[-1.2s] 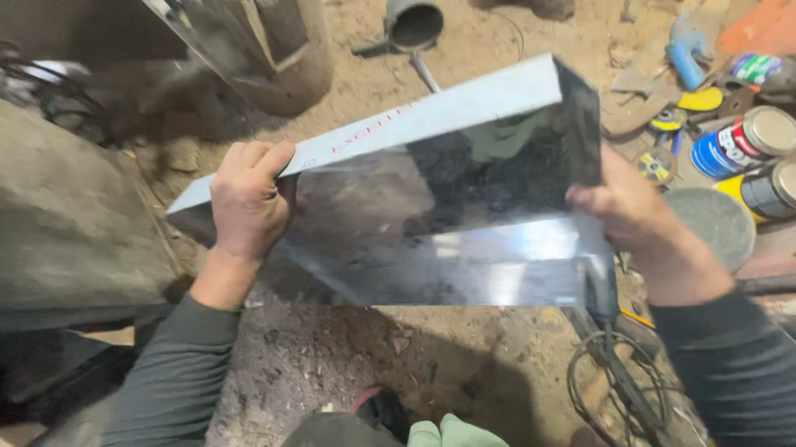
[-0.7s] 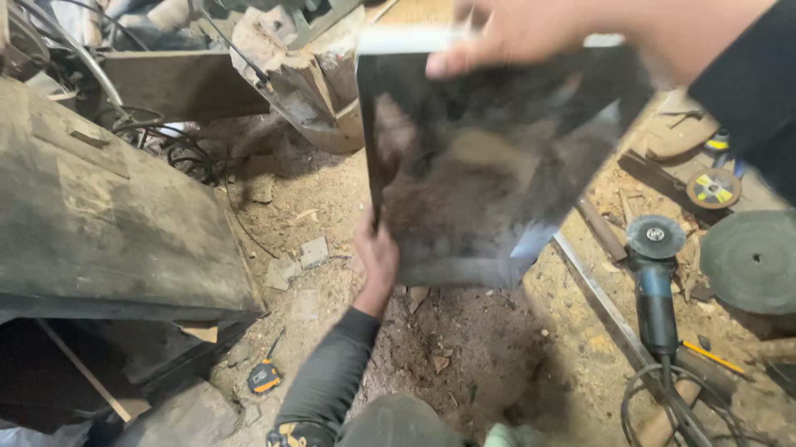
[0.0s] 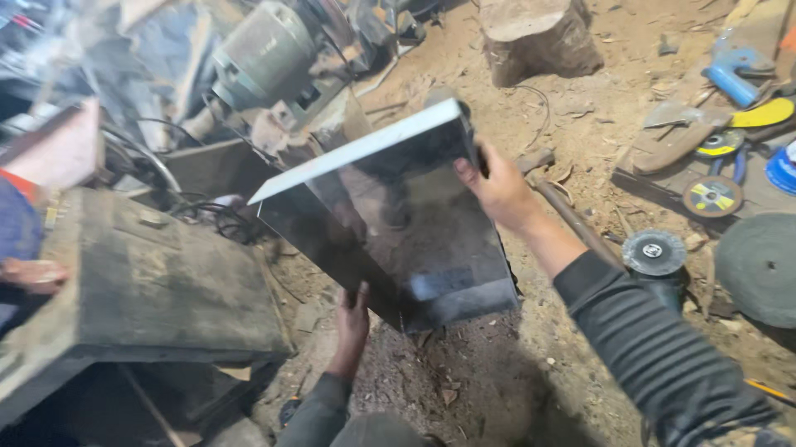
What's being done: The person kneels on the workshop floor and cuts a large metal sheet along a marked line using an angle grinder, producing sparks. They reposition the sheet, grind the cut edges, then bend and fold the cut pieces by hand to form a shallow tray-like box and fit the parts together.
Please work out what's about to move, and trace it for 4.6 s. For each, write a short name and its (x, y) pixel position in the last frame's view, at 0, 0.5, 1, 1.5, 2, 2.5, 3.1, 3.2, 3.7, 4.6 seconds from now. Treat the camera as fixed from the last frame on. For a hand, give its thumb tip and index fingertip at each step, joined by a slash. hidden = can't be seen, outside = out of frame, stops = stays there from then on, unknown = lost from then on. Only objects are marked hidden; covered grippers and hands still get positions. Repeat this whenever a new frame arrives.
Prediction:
folded sheet metal tray: (398, 223) (407, 229) (407, 231) (417, 228) (418, 232) (412, 231) (401, 233) (416, 225) (402, 233) (403, 237)
left hand: (367, 283)/(361, 271) (435, 168)/(418, 90) (416, 156)/(413, 134) (419, 149)/(415, 129) (427, 141)/(417, 122) (295, 209)/(230, 188) (294, 222)/(242, 194) (277, 233)/(211, 193) (344, 202)/(344, 177) (386, 199)/(364, 144)
right hand: (460, 164)/(464, 147) (456, 164)/(460, 155) (457, 166)/(460, 161) (459, 159)/(462, 151) (464, 153)/(468, 150) (486, 151)/(484, 165) (478, 151)/(469, 137) (480, 153)/(478, 141) (466, 164)/(458, 164) (457, 163)/(451, 152)

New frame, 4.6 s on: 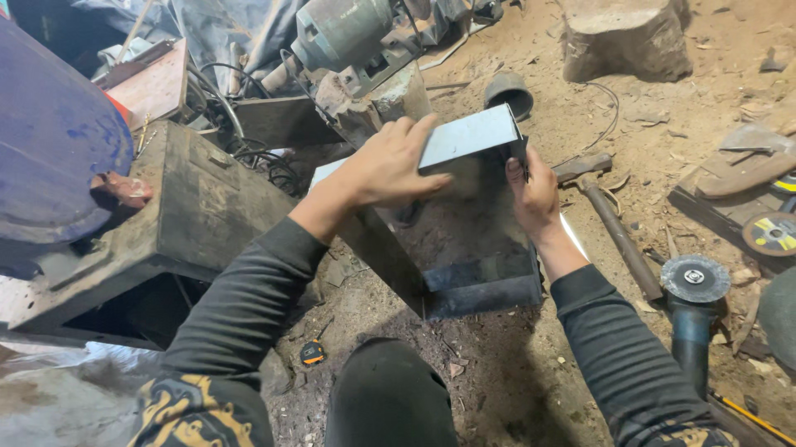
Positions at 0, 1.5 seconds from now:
left hand: (437, 180)/(427, 124) (402, 155)/(399, 138)
right hand: (511, 157)/(507, 145) (540, 152)/(534, 152)

